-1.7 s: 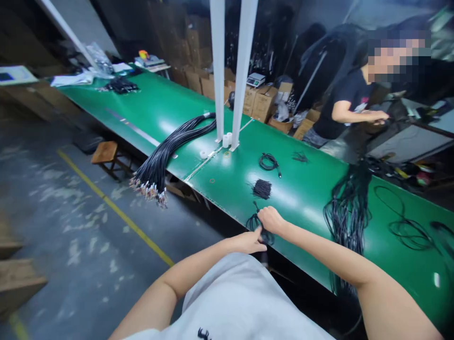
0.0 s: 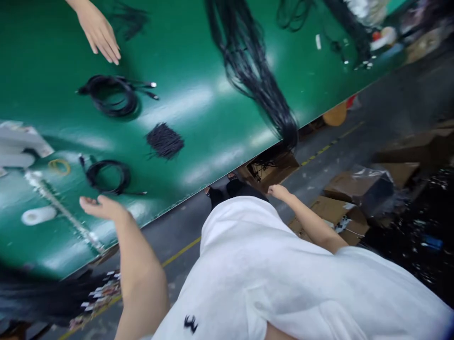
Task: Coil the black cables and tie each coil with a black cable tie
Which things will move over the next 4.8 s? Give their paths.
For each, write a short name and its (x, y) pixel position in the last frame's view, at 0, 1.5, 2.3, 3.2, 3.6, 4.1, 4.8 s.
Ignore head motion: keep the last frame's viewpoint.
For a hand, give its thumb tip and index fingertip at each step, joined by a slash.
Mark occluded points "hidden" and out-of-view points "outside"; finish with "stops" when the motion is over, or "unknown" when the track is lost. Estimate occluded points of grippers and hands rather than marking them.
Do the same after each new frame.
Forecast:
black cable: hidden (250, 166) (252, 214) (211, 221) (257, 222) (218, 220) (250, 195)
left hand: (103, 192)/(101, 188) (236, 206)/(238, 205) (255, 220)/(258, 215) (209, 231)/(206, 218) (258, 233)/(262, 224) (224, 221)/(223, 211) (249, 196)/(259, 197)
right hand: (268, 191)/(270, 191) (282, 157)/(275, 145) (252, 203)/(252, 201) (269, 195)/(267, 193) (253, 190)/(252, 191) (268, 199)/(270, 196) (266, 128)/(264, 128)

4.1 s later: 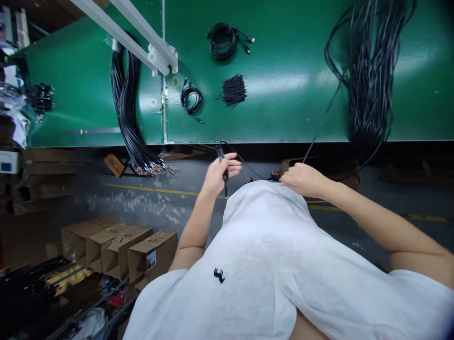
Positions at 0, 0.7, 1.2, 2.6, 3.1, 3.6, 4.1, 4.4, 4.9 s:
black cable: (226, 161) (265, 166) (219, 150) (272, 165) (235, 159) (265, 180) (219, 160) (258, 176) (221, 163)
left hand: (227, 158)/(233, 155) (259, 155)/(266, 159) (191, 142)/(200, 142) (270, 160)/(277, 162) (234, 155)/(233, 157) (257, 175)/(263, 177) (213, 153)/(219, 146) (261, 181)/(265, 184) (192, 155)/(196, 146)
right hand: (280, 182)/(286, 185) (330, 113)/(329, 117) (317, 160)/(327, 168) (332, 103)/(333, 109) (291, 177)/(291, 180) (279, 150)/(282, 156) (299, 173)/(298, 175) (275, 166)/(277, 170) (308, 157)/(308, 162)

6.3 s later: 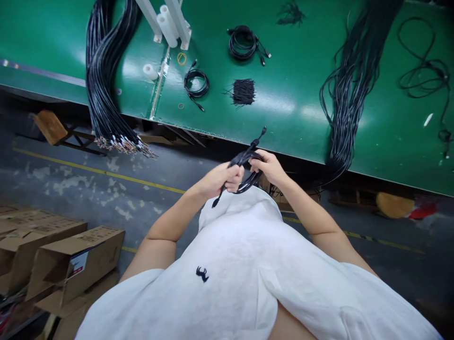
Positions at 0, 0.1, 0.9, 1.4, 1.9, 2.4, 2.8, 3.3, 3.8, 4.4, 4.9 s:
black cable: (245, 170) (236, 166) (220, 154) (220, 157) (234, 137) (243, 123) (227, 123) (224, 126) (242, 127) (235, 126) (228, 123)
left hand: (244, 169)/(240, 179) (231, 156)/(228, 168) (198, 139)/(205, 152) (215, 167)/(211, 181) (237, 136)/(237, 144) (235, 114)/(244, 135) (229, 123)/(232, 136) (221, 125)/(229, 134) (240, 125)/(244, 140) (232, 121)/(236, 130) (227, 124)/(233, 123)
right hand: (245, 164)/(248, 165) (248, 156)/(249, 164) (233, 144)/(234, 157) (221, 146)/(219, 134) (232, 128)/(234, 137) (241, 128)/(238, 122) (248, 106)/(251, 103) (263, 100)/(265, 102) (242, 143)/(245, 151) (237, 130)/(238, 140) (235, 133)/(239, 140)

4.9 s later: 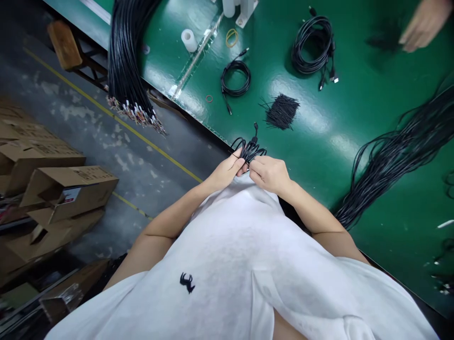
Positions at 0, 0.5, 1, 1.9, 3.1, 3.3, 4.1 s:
black cable: (249, 153) (239, 173) (239, 168) (252, 117) (246, 134) (253, 142) (268, 157)
left hand: (246, 158)/(253, 153) (254, 161)/(246, 169) (256, 164)/(251, 162) (262, 136)/(261, 127) (260, 139)/(262, 141) (261, 135)/(266, 141) (264, 140)/(264, 142)
right hand: (251, 168)/(252, 173) (245, 167)/(243, 164) (252, 160)/(255, 160) (262, 138)/(262, 140) (259, 138)/(260, 137) (261, 136)/(262, 140) (269, 148)/(269, 148)

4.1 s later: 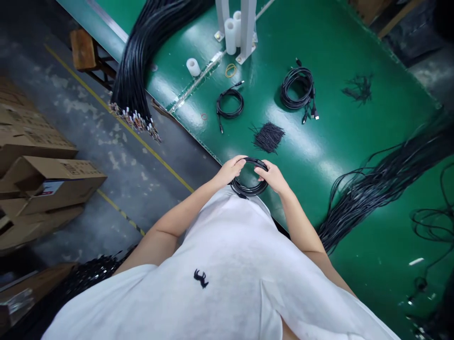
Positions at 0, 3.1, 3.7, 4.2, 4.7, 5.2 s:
black cable: (250, 177) (231, 101) stops
black cable: hidden hidden (300, 303) (231, 216) (251, 185) (242, 232)

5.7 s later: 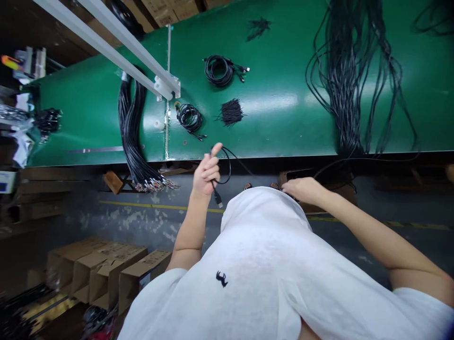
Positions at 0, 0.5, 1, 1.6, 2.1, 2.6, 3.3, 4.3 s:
black cable: (223, 165) (257, 180) (237, 167) (248, 179) (248, 174) (222, 159) (248, 181) (218, 171)
left hand: (211, 153)/(220, 146) (248, 174)/(255, 181) (245, 165)/(251, 159) (242, 163)/(254, 163) (241, 161)/(254, 163) (214, 143)/(220, 144) (250, 178)/(259, 182) (196, 154)/(208, 146)
right hand: (286, 185)/(288, 188) (285, 155)/(281, 160) (272, 192)/(270, 192) (328, 140)/(322, 144) (332, 133)/(329, 138) unknown

